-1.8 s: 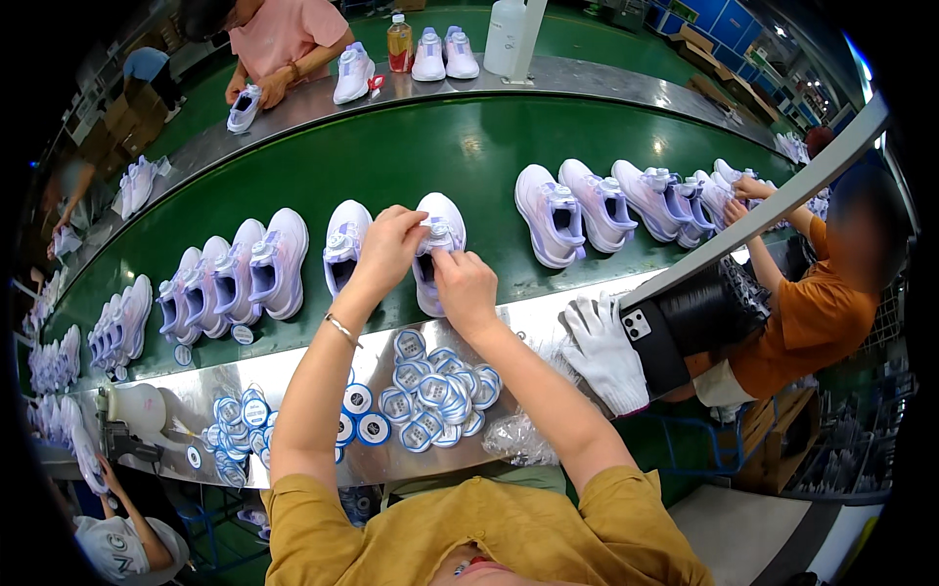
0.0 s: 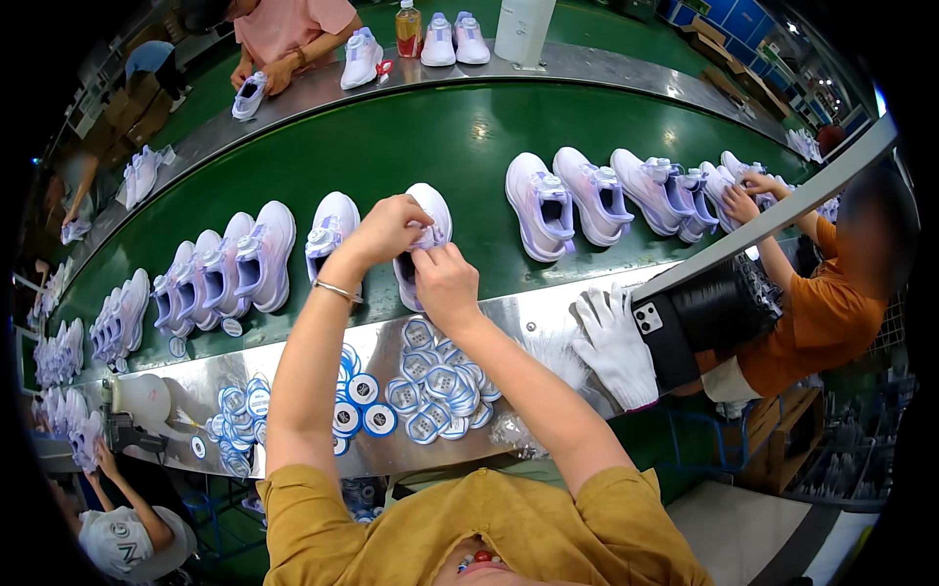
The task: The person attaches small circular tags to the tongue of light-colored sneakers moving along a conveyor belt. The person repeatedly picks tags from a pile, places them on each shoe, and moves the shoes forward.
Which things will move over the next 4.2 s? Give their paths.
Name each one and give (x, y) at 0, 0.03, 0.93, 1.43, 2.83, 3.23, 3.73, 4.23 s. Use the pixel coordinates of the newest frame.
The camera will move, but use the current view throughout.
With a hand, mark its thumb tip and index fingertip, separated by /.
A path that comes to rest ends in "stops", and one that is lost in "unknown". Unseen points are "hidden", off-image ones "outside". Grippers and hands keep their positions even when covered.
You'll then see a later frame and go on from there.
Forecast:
white and lavender sneaker: (423, 245) (423, 244) (415, 246) (403, 248) (379, 257) (366, 258) (358, 262) (335, 263)
white and lavender sneaker: (333, 243) (333, 243) (333, 243) (333, 243) (333, 243) (333, 243) (333, 243) (279, 270)
left hand: (425, 228)/(428, 223) (424, 228)/(427, 222) (409, 235)/(409, 223) (395, 225)/(395, 218) (379, 263)/(379, 264) (370, 265)/(371, 264) (364, 266)/(364, 262) (297, 252)/(274, 239)
right hand: (422, 266)/(419, 261) (422, 266)/(419, 262) (409, 269)/(407, 265) (401, 271)/(398, 268) (374, 245)/(386, 230) (385, 242)/(389, 235) (370, 249)/(378, 241) (356, 312)/(352, 293)

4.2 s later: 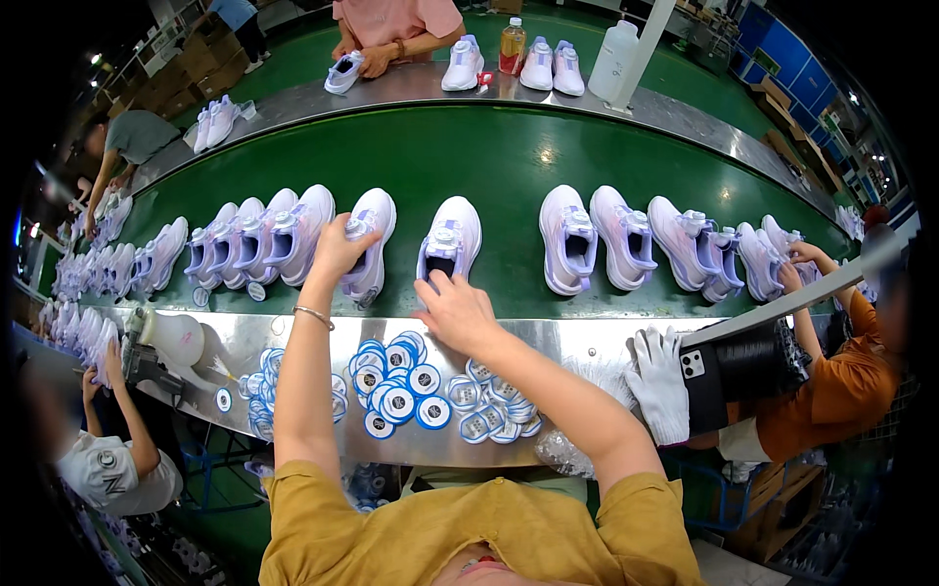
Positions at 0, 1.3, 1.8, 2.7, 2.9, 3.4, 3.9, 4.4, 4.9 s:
white and lavender sneaker: (448, 249) (424, 234) stops
white and lavender sneaker: (367, 245) (389, 240) (386, 240) (374, 242) (371, 244) (366, 243) (360, 244) stops
left hand: (372, 233)/(349, 215) (390, 239)/(380, 231) (383, 239)/(373, 235) (376, 241)/(362, 236) (370, 240)/(356, 239) (355, 226)/(359, 234) (346, 234)/(344, 247) (342, 244)/(350, 233) (337, 242)/(345, 230)
right hand: (426, 304)/(426, 285) (391, 297)/(393, 292) (384, 297)/(386, 293) (374, 298)/(377, 294) (372, 299)/(377, 294) (366, 302)/(371, 296) (363, 303)/(368, 297) (362, 301)/(364, 295) (352, 296)/(358, 289)

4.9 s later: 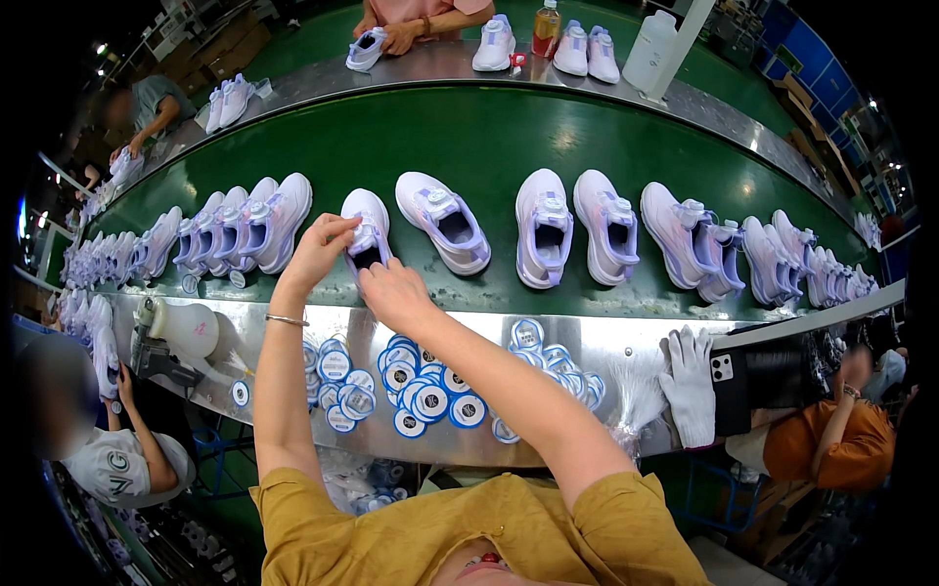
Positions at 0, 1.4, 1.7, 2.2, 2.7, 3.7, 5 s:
round pale blue and white tag: hidden hidden hidden hidden hidden (583, 390) (566, 433)
thin clear plastic tag fastener: hidden (636, 359) (663, 365) (744, 351) (607, 415) (599, 387) (574, 425)
left hand: (350, 234)/(359, 221) (636, 438)/(644, 416) (644, 446)/(656, 409) (652, 441)/(658, 414) (620, 433)/(622, 432) (592, 393)/(590, 393) (565, 430)/(568, 430)
right hand: (366, 293)/(373, 285) (641, 359)/(642, 356) (666, 363)/(669, 362) (747, 350)/(750, 351) (622, 425)/(616, 413) (602, 394)/(600, 391) (576, 440)/(577, 433)

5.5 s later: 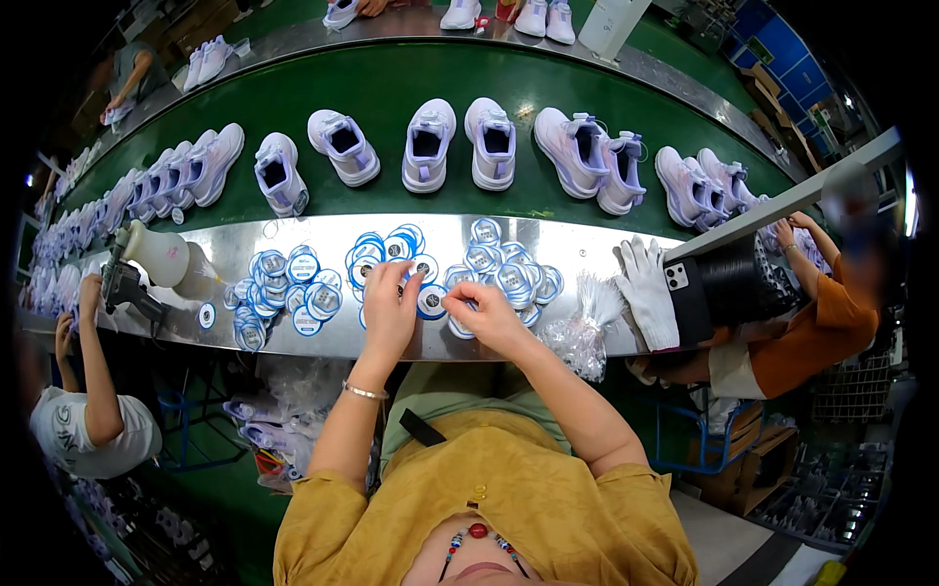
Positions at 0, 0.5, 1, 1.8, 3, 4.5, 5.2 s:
white and lavender sneaker: (427, 145) (427, 145) (427, 145) (427, 145) (420, 138) (416, 130) (410, 127)
round pale blue and white tag: (459, 309) hidden hidden (429, 214) hidden hidden hidden
round blue-rimmed tag with black center: (423, 268) (420, 266) (419, 263) (421, 210) hidden (407, 170) hidden
thin clear plastic tag fastener: (443, 302) (441, 283) (426, 262) (411, 201) (411, 179) (400, 158) (385, 165)
left hand: (422, 281)/(416, 275) (415, 270)/(406, 256) (411, 263)/(405, 262) (406, 202)/(409, 208) (401, 177)/(404, 180) (387, 170)/(392, 156) (386, 173)/(380, 147)
right hand: (445, 305)/(446, 307) (444, 285)/(450, 286) (430, 266)/(435, 268) (418, 218)/(420, 202) (428, 182)/(423, 178) (404, 151)/(400, 155) (393, 163)/(393, 158)

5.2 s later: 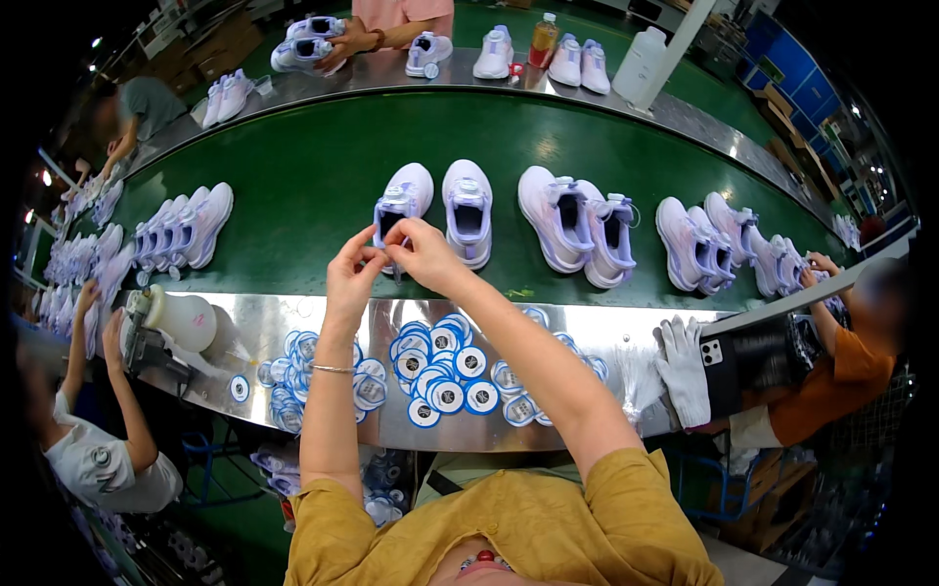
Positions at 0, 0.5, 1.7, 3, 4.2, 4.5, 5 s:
round pale blue and white tag: hidden hidden hidden (579, 365) (564, 414) (558, 412) hidden
thin clear plastic tag fastener: hidden hidden (674, 344) (594, 374) (563, 400) (548, 399) (541, 384)
left hand: (382, 258)/(376, 229) (376, 256)/(373, 233) (639, 424)/(647, 405) (577, 360)/(574, 356) (557, 406)/(559, 400) (513, 369)/(502, 354) (502, 357)/(493, 348)
right hand: (389, 248)/(389, 242) (386, 248)/(386, 240) (676, 337)/(674, 335) (601, 372)/(601, 375) (570, 408)/(564, 406) (554, 401)/(554, 405) (547, 386)/(549, 388)

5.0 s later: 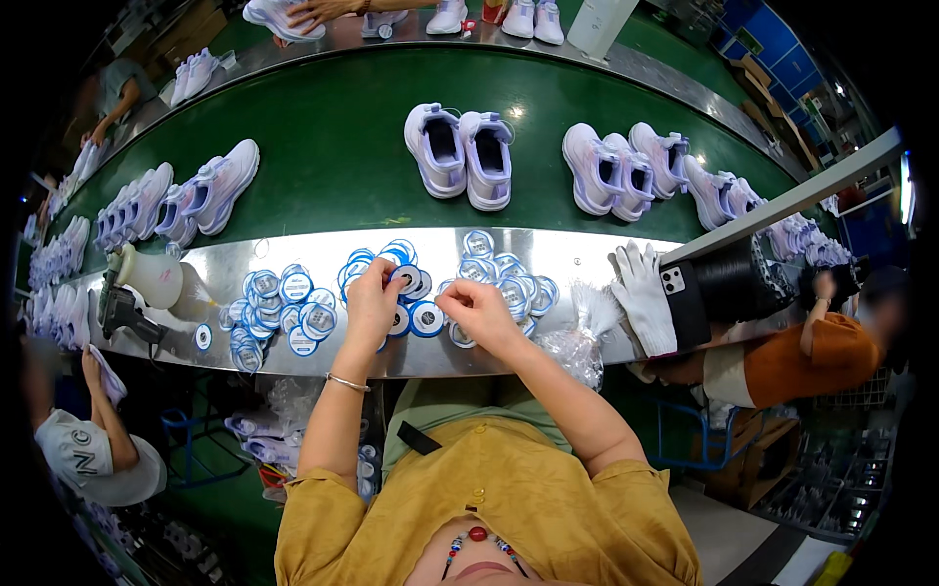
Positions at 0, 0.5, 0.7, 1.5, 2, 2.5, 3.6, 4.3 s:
white and lavender sneaker: (436, 149) (436, 149) (436, 149) (436, 149) (438, 164) (437, 160) (427, 153) (416, 152)
white and lavender sneaker: (486, 160) (486, 160) (486, 160) (486, 160) (488, 141) (482, 132) stops
round pale blue and white tag: hidden hidden hidden (435, 236) hidden hidden (463, 200) hidden
round blue-rimmed tag with black center: (405, 278) (405, 280) (404, 279) (432, 238) hidden hidden (463, 199) hidden
thin clear plastic tag fastener: (436, 300) (411, 277) (407, 272) (422, 206) (479, 185) (471, 198) (455, 183) (431, 179)
left hand: (404, 280)/(395, 271) (399, 279)/(390, 277) (398, 276)/(392, 274) (414, 198)/(411, 190) (446, 208)/(441, 184) (458, 198)/(456, 199) (446, 179)/(447, 181) (429, 194)/(432, 168)
right hand: (440, 301)/(446, 305) (415, 276)/(420, 279) (413, 274)/(415, 277) (435, 218)/(438, 219) (490, 190)/(490, 189) (489, 203)/(488, 201) (462, 174)/(461, 177) (436, 188)/(436, 187)

